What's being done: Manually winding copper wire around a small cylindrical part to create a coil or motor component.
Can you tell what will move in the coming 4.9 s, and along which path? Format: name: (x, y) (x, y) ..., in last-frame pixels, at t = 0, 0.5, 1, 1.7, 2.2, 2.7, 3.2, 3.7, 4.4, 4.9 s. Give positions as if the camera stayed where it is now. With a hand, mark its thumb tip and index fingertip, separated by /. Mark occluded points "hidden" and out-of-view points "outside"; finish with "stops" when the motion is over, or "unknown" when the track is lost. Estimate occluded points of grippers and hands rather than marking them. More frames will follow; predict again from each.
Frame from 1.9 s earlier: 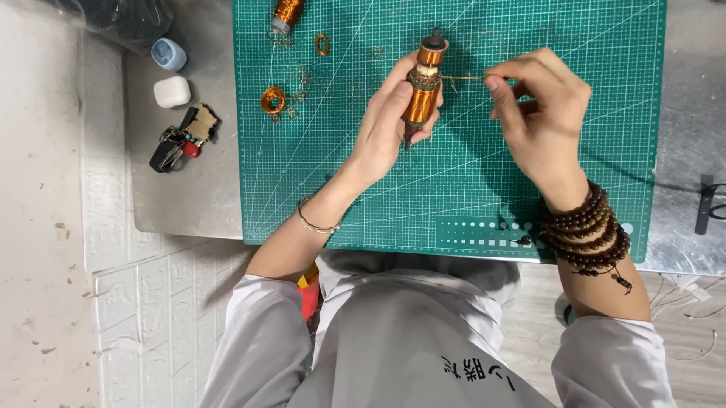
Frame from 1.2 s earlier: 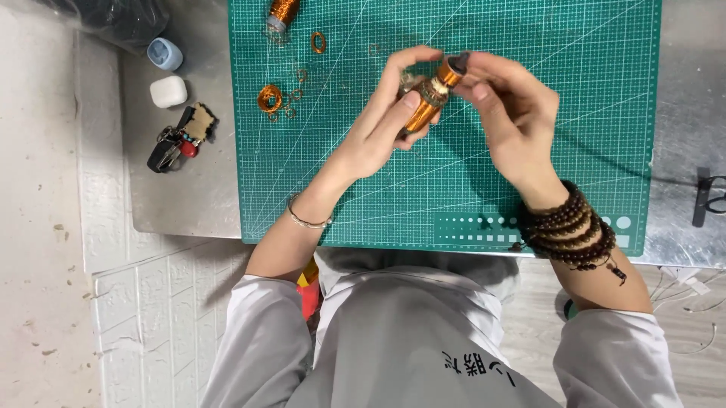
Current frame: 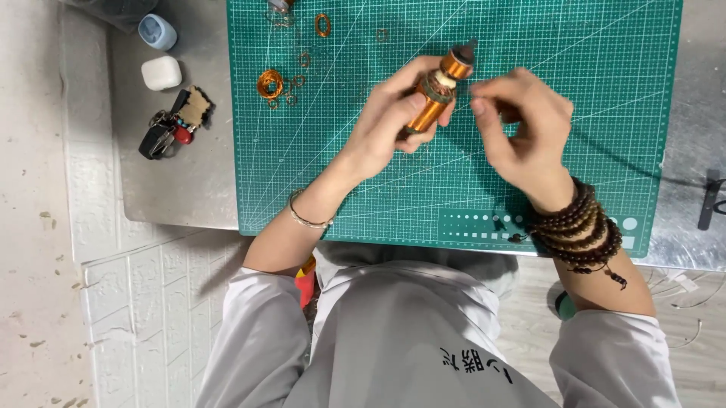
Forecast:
copper-wound motor armature: (436, 94) (429, 89) (429, 89) (407, 57) (411, 63) (442, 109) (442, 115) (431, 73) (374, 48) (356, 37)
left hand: (426, 97)/(459, 72) (419, 85)/(460, 68) (419, 85)/(459, 68) (419, 70)/(430, 38) (405, 61)/(431, 38) (449, 124)/(454, 78) (448, 128)/(449, 84) (430, 87)/(436, 53) (362, 50)/(386, 17) (342, 37)/(372, 18)
right hand: (477, 98)/(474, 96) (467, 110)/(453, 98) (463, 114)/(451, 103) (467, 92)/(463, 90) (468, 104)/(466, 104) (467, 109)/(463, 112) (464, 122)/(462, 120) (459, 128)/(458, 127) (535, 35)/(533, 42) (540, 50)/(538, 55)

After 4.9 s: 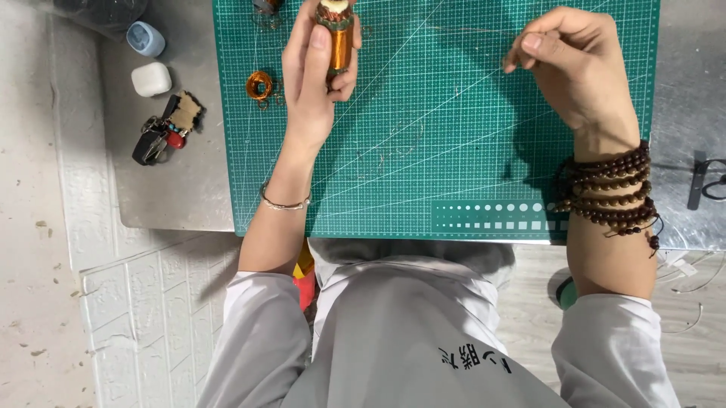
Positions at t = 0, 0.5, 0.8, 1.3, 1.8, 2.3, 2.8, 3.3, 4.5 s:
copper-wound motor armature: (338, 34) (324, 27) (313, 21) (301, 14) (357, 37) (408, 63) (402, 65) (397, 59) (415, 79)
left hand: (323, 33)/(353, 15) (309, 25)/(339, 19) (296, 23)/(331, 20) (284, 18)/(319, 11) (341, 31)/(377, 12) (394, 52)/(434, 42) (388, 56)/(429, 44) (386, 52)/(422, 39) (413, 85)/(434, 63)
right hand: (522, 41)/(520, 46) (535, 31)/(531, 41) (530, 32)/(527, 39) (540, 28)/(538, 34) (527, 34)/(525, 47) (479, 66)/(478, 80) (474, 63)/(481, 72) outside/(577, 16) (444, 70)/(480, 3)

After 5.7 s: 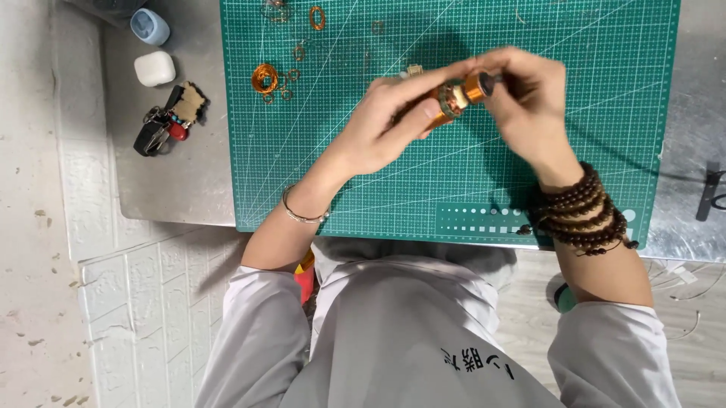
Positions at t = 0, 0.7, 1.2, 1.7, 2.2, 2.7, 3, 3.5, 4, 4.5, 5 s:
copper-wound motor armature: (447, 102) (408, 63) (448, 94) (442, 115) (437, 97) (406, 65) (409, 70) (428, 82) (429, 83) stops
left hand: (441, 107)/(466, 66) (393, 59)/(424, 23) (446, 110)/(456, 74) (439, 117)/(453, 86) (448, 114)/(457, 76) (388, 43)/(442, 43) (392, 48)/(445, 41) (415, 63)/(464, 57) (412, 53)/(463, 66) (414, 66)/(458, 79) (416, 67)/(457, 79)
right hand: (477, 74)/(466, 71) (501, 86)/(494, 89) (463, 104)/(460, 72) (471, 95)/(456, 81) (482, 74)/(481, 66) (458, 94)/(453, 88) (454, 97)/(459, 69) (455, 93)/(457, 83) (458, 89)/(453, 80) (476, 76)/(463, 82) (468, 79)/(458, 82)

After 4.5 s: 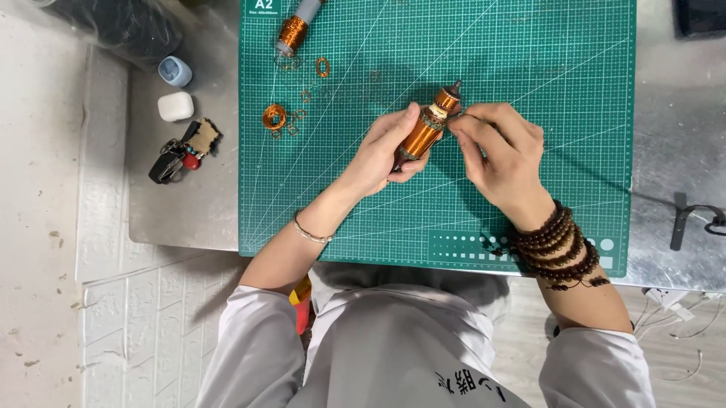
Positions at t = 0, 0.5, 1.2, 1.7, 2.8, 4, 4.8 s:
copper-wound motor armature: (425, 128) (425, 127) (424, 128) (422, 125) (409, 109) (395, 103) (406, 118)
left hand: (409, 109)/(447, 121) (411, 110)/(447, 121) (409, 109)/(446, 122) (410, 103)/(444, 123) (403, 98)/(424, 103) (404, 106)/(408, 93) (415, 117)/(421, 106)
right hand: (462, 119)/(451, 123) (455, 121)/(446, 123) (458, 118)/(451, 121) (444, 125)/(438, 128) (452, 126)/(450, 134) (458, 108)/(477, 58) (469, 110)/(460, 116)

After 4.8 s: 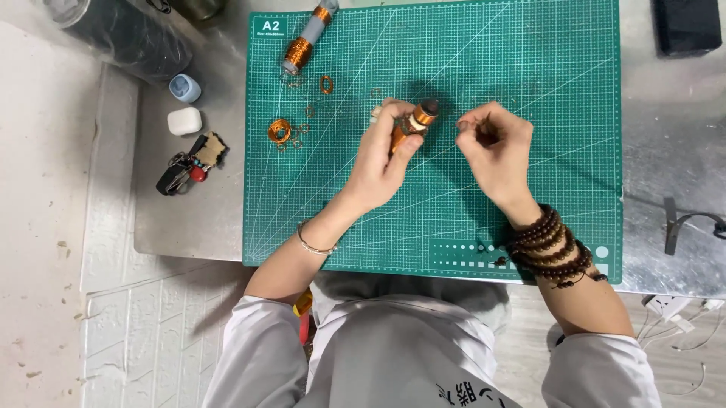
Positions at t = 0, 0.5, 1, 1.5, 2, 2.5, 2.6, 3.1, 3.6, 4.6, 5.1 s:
copper-wound motor armature: (407, 130) (387, 120) (409, 128) (408, 124) (414, 127) (408, 124) (408, 126) (415, 138) (417, 148) (432, 146) (439, 168)
left hand: (416, 129)/(421, 120) (395, 120)/(399, 106) (419, 134)/(420, 118) (414, 129)/(418, 112) (418, 132)/(428, 122) (423, 130)/(420, 117) (425, 132)/(423, 117) (421, 156)/(421, 123) (428, 164)/(424, 137) (432, 168)/(438, 129) (447, 184)/(445, 158)
right hand: (467, 124)/(458, 129) (486, 109)/(478, 112) (464, 114)/(537, 55) (436, 130)/(464, 81) (428, 136)/(431, 118) (437, 146)/(427, 140) (439, 142)/(432, 144) (432, 152)/(432, 156) (439, 150)/(434, 151) (426, 170)/(428, 165) (446, 150)/(450, 144)

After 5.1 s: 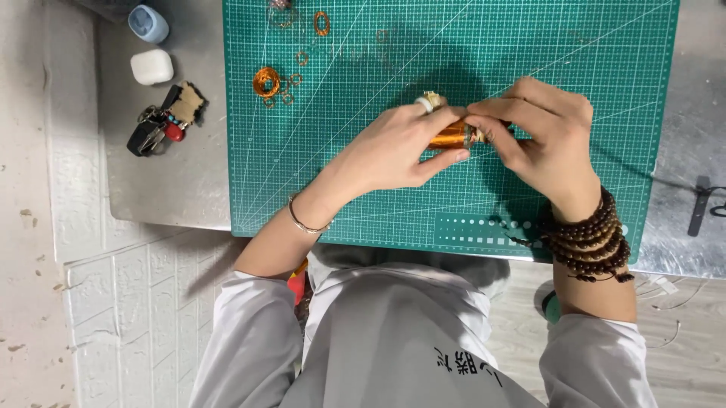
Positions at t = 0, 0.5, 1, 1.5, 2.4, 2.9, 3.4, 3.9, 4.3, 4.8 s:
copper-wound motor armature: (456, 135) (462, 144) (460, 139) (431, 84) (426, 81) (440, 109) (450, 128) (458, 138) (459, 143) (443, 96)
left hand: (465, 155)/(463, 123) (468, 161)/(462, 128) (464, 160)/(469, 123) (446, 106)/(431, 74) (433, 100)/(419, 83) (446, 129)/(436, 106) (458, 143)/(450, 121) (460, 154)/(454, 122) (461, 161)/(461, 127) (449, 107)/(446, 78)
right hand: (468, 116)/(473, 108) (473, 112)/(477, 113) (472, 109)/(473, 116) (456, 112)/(449, 121) (450, 126)/(455, 124) (454, 121)/(458, 118) (468, 107)/(468, 110) (470, 106)/(473, 108) (472, 105)/(474, 106) (461, 97)/(467, 108)

